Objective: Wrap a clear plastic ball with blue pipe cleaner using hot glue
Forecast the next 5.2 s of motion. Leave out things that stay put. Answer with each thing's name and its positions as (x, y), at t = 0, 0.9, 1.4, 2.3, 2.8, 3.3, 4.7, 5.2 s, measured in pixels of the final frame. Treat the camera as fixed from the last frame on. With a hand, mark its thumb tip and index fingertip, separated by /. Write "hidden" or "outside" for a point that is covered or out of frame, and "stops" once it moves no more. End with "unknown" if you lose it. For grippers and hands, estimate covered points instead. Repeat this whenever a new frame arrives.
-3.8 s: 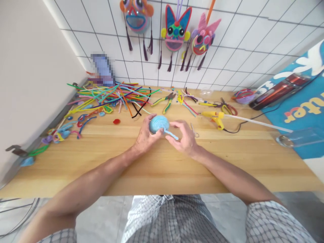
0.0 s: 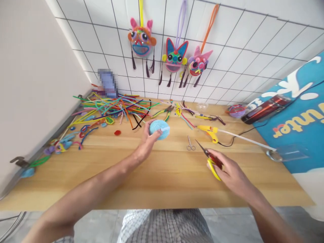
clear plastic ball wrapped in blue pipe cleaner: (159, 130) (166, 126) (167, 127) (164, 131) (168, 137) (168, 135) (167, 145) (165, 144)
red and yellow handled scissors: (211, 159) (178, 135) (178, 135) (217, 153) (233, 127) (223, 122) stops
small silver scissors: (190, 144) (190, 144) (190, 144) (190, 144) (190, 144) (190, 144) (187, 142) (180, 144)
short blue pipe cleaner piece: hidden (192, 129) (191, 126) (180, 127) stops
left hand: (161, 130)/(156, 122) (172, 131)/(163, 117) (172, 132)/(165, 118) (167, 128)/(164, 124) (172, 136)/(168, 130) (170, 134)/(166, 128) (170, 152)/(169, 137) (169, 151)/(167, 135)
right hand: (208, 161)/(204, 151) (184, 138)/(180, 130) (183, 138)/(177, 129) (217, 157)/(214, 150) (235, 131)/(235, 127) unknown

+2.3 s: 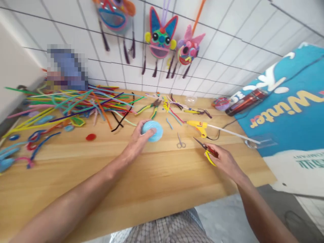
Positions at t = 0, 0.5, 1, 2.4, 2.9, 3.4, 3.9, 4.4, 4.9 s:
clear plastic ball wrapped in blue pipe cleaner: (152, 131) (157, 138) (157, 136) (156, 148) (155, 147) (156, 149) stops
red and yellow handled scissors: (208, 150) (221, 121) (211, 116) stops
small silver scissors: (180, 142) (180, 142) (180, 142) (178, 141) (171, 146) (170, 151) stops
left hand: (156, 129)/(152, 122) (162, 136)/(157, 128) (160, 135)/(155, 127) (161, 155)/(158, 138) (159, 153)/(156, 136) (159, 154)/(159, 139) (159, 155)/(159, 141) stops
right hand: (207, 153)/(204, 145) (221, 124)/(221, 120) unknown

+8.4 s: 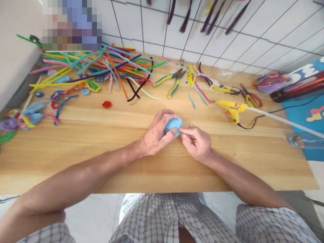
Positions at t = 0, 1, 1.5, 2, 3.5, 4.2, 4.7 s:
clear plastic ball wrapped in blue pipe cleaner: (173, 126) (174, 125) (174, 126) (175, 127) (184, 134) (185, 111) (181, 106)
small silver scissors: (188, 135) (188, 134) (188, 135) (190, 131) hidden (185, 124) (185, 124)
left hand: (176, 131)/(179, 120) (178, 129)/(181, 120) (179, 133)/(180, 118) (178, 132)/(177, 118) (189, 134)/(176, 116) (190, 107)/(183, 103) (184, 116)/(183, 96)
right hand: (184, 134)/(178, 132) (185, 132)/(179, 130) (186, 133)/(181, 131) (187, 130)/(183, 126) (186, 142)/(197, 126) (188, 118)/(190, 101) (188, 111)/(188, 98)

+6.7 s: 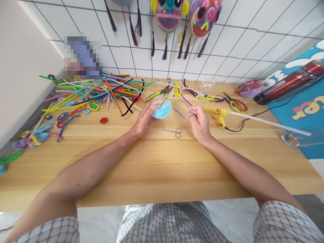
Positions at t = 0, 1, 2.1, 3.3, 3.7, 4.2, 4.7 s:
clear plastic ball wrapped in blue pipe cleaner: (161, 109) (160, 108) (164, 114) (161, 117) (162, 117) (163, 114) (164, 115)
left hand: (155, 105)/(162, 103) (148, 97)/(162, 104) (162, 112)/(164, 106) (161, 108)/(163, 109) (159, 107)/(163, 109) (167, 118)/(162, 104) (168, 120)/(166, 105)

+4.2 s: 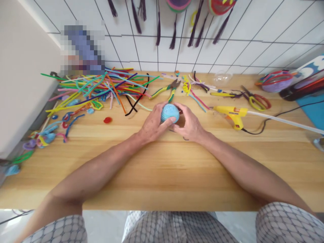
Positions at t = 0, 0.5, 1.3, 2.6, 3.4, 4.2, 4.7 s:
left hand: (175, 119)/(169, 103) (176, 121)/(174, 104) (176, 123)/(173, 106) (177, 124)/(175, 106) (177, 124)/(170, 104) (178, 124)/(173, 103) (178, 125)/(176, 105)
right hand: (171, 125)/(172, 103) (167, 127)/(171, 103) (168, 129)/(174, 103) (167, 132)/(174, 104) (169, 126)/(172, 106) (172, 127)/(177, 102) (171, 123)/(175, 104)

